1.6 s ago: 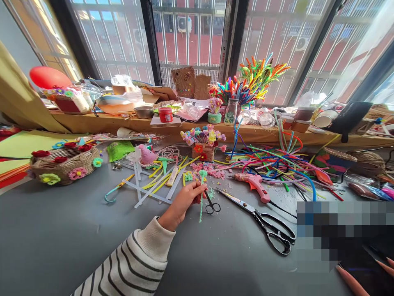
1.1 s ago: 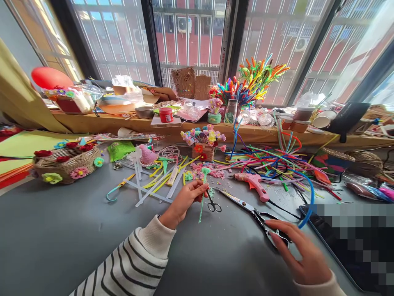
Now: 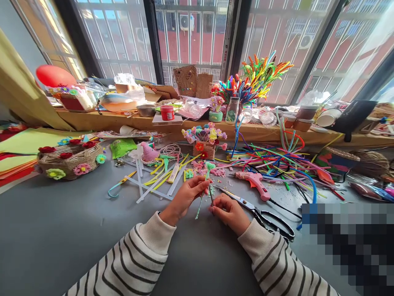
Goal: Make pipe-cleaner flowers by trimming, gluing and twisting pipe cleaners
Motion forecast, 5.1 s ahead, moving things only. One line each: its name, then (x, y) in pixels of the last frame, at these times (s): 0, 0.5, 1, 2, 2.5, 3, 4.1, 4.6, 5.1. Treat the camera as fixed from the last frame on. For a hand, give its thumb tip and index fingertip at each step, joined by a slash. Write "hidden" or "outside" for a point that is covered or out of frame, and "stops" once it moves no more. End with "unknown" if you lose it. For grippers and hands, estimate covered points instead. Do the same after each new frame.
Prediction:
light green pipe-cleaner flower: (209, 172) (210, 176) (214, 182) (212, 179) (213, 181) (211, 179) (217, 178) (218, 175) (216, 173)
small black scissors: (212, 198) (214, 199) (215, 200) (214, 201) (216, 202) (215, 202) (221, 194) (217, 199) (219, 195)
left hand: (209, 183)/(209, 184) (212, 187)/(206, 194) (215, 194)/(208, 200) (214, 191)/(206, 196) (216, 194)/(207, 198) (214, 192)/(207, 197) (214, 192)/(212, 196) (212, 187)/(212, 193) (215, 195)/(214, 195)
right hand: (210, 208)/(214, 211) (211, 212)/(213, 216) (209, 211)/(219, 217) (208, 209)/(220, 219) (211, 208)/(222, 219) (210, 208)/(221, 218) (215, 200)/(223, 213) (213, 205)/(218, 220) (214, 203)/(223, 215)

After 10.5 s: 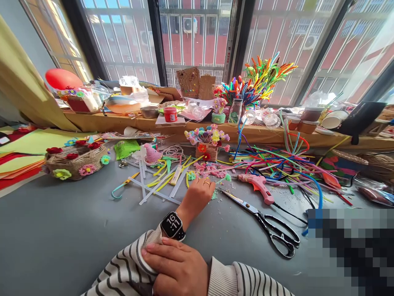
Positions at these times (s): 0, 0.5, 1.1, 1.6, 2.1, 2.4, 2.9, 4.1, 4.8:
light green pipe-cleaner flower: (225, 179) (221, 174) (226, 174) (229, 175) (221, 171) stops
small black scissors: hidden (191, 234) (224, 197) (220, 196) stops
left hand: (207, 187)/(209, 190) (207, 188)/(207, 188) (209, 187)/(210, 188) (213, 192)/(212, 194) (213, 191)/(211, 194) (212, 190)/(210, 193) (211, 190)/(209, 193) (211, 189)/(209, 193) (214, 192)/(213, 194)

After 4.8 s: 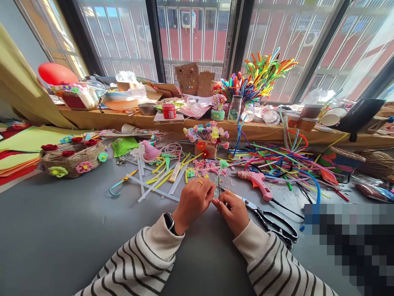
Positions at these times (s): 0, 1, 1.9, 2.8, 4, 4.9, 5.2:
light green pipe-cleaner flower: (222, 168) (229, 189) (229, 190) (228, 189) (226, 181) (221, 172) (220, 171)
small black scissors: (219, 192) (188, 241) hidden hidden (187, 269) (220, 195) (220, 195)
left hand: (213, 189)/(212, 191) (216, 199)/(217, 203) (216, 199)/(217, 203) (214, 199)/(216, 202) (212, 194)/(213, 197) stops
right hand: (214, 200)/(219, 212) (182, 271)/(193, 273) (171, 278)/(161, 251) (171, 275)/(160, 245) (180, 284)/(182, 259) (218, 206)/(217, 210) (214, 205)/(225, 211)

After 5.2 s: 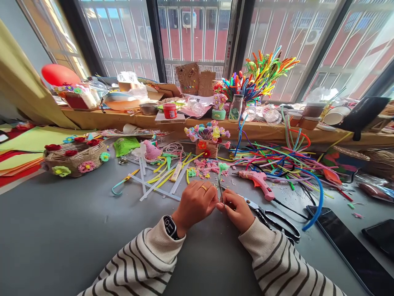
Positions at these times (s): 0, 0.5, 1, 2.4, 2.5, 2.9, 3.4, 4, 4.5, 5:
small black scissors: (221, 194) (222, 194) (222, 192) (225, 189) (224, 189) (226, 189) (227, 188) (226, 188) (225, 190) (226, 191)
right hand: (216, 204)/(226, 210) (219, 203)/(222, 211) (218, 202)/(228, 212) (220, 200)/(230, 210) stops

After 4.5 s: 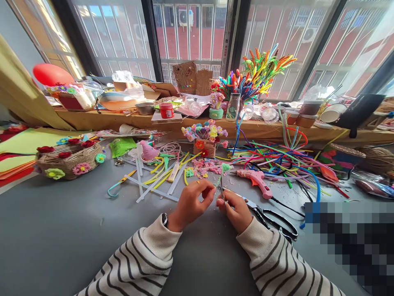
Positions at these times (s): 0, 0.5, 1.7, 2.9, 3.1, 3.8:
light green pipe-cleaner flower: (224, 170) (225, 169) (227, 168) (221, 167) (220, 164) (218, 164)

